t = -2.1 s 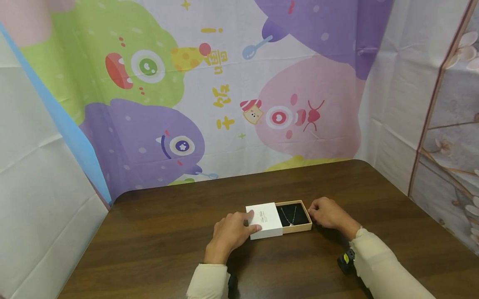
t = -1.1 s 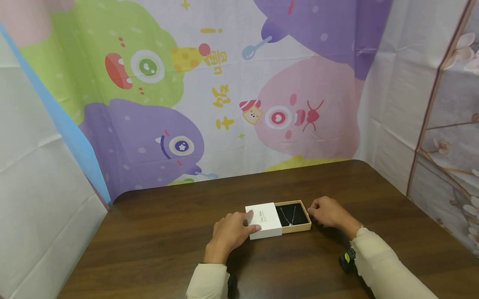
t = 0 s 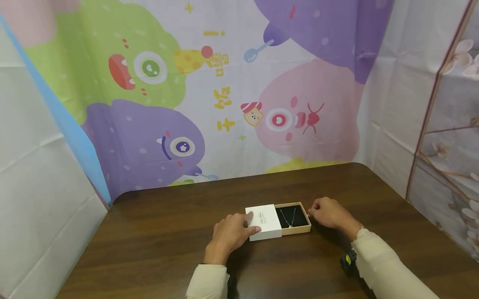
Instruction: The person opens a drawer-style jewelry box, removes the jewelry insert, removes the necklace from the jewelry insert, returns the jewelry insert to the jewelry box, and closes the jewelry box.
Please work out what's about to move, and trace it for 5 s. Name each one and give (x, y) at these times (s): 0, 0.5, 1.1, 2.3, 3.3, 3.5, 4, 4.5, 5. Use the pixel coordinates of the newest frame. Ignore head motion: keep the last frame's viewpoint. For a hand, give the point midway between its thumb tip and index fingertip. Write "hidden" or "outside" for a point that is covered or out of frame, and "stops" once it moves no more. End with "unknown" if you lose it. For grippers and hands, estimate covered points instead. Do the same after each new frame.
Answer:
right hand: (305, 210) (306, 208) (303, 205) (296, 209) (295, 212) (295, 213) stops

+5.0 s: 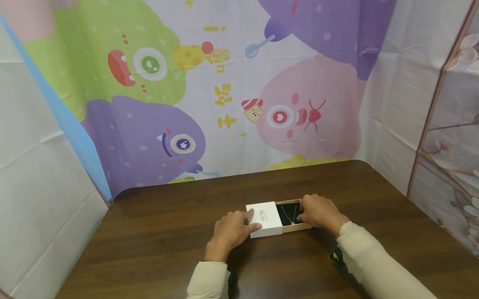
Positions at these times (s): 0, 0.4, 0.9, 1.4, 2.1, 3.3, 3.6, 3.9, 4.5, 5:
black jewelry insert: (293, 213) (293, 213) (293, 213) (292, 213) (293, 212) (294, 209) (294, 209) (294, 207) (293, 205) (292, 204)
silver pendant necklace: (291, 218) (292, 218) (293, 217) (293, 217) (293, 216) (292, 215) (292, 214) (292, 211) (290, 208) (288, 207)
right hand: (294, 214) (295, 214) (296, 214) (298, 215) (297, 212) (297, 208) (296, 207) (296, 204) (295, 202) (294, 200)

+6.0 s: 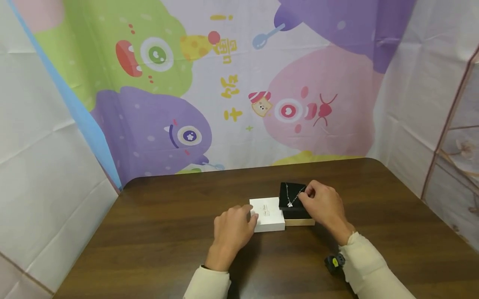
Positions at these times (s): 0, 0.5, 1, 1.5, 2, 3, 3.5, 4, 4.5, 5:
silver pendant necklace: (290, 199) (288, 198) (286, 198) (286, 198) (286, 198) (286, 198) (286, 201) (285, 201) (284, 199) (281, 196)
left hand: (252, 208) (261, 207) (269, 212) (276, 213) (279, 205) (280, 201) (279, 203) (279, 202) (276, 201) (271, 195)

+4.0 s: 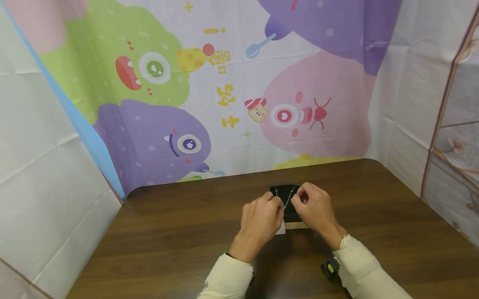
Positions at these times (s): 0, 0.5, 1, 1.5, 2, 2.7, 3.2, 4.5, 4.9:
black jewelry insert: (287, 201) (286, 201) (286, 202) (287, 202) (287, 203) (286, 206) (286, 208) (286, 212) (286, 214)
silver pendant necklace: (283, 203) (282, 202) (279, 199) (276, 197) (275, 196) (272, 196) (271, 193) (268, 191) (267, 190)
left hand: (277, 205) (274, 204) (269, 199) (267, 196) (266, 192) (263, 189) (261, 188) (258, 183) (258, 182)

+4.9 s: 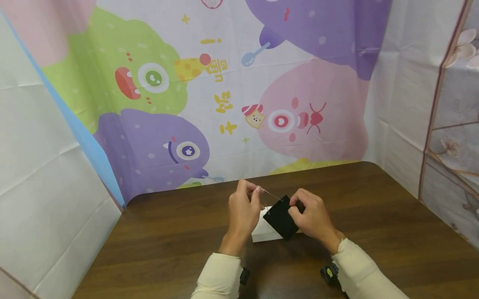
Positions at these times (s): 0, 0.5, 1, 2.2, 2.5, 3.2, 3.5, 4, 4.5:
silver pendant necklace: (265, 194) (264, 195) (262, 195) (258, 195) (258, 195) (256, 195) stops
left hand: (255, 187) (255, 187) (251, 186) (245, 188) (244, 188) (242, 189) (241, 188) stops

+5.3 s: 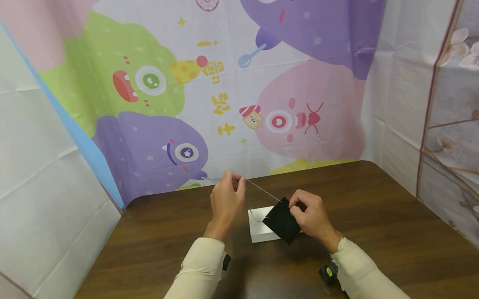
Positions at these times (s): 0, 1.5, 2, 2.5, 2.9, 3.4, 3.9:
silver pendant necklace: (251, 189) (246, 183) (241, 184) (234, 189) (230, 191) (233, 190) (219, 187)
left hand: (240, 177) (234, 165) (229, 166) (226, 168) (224, 169) (225, 171) (213, 168)

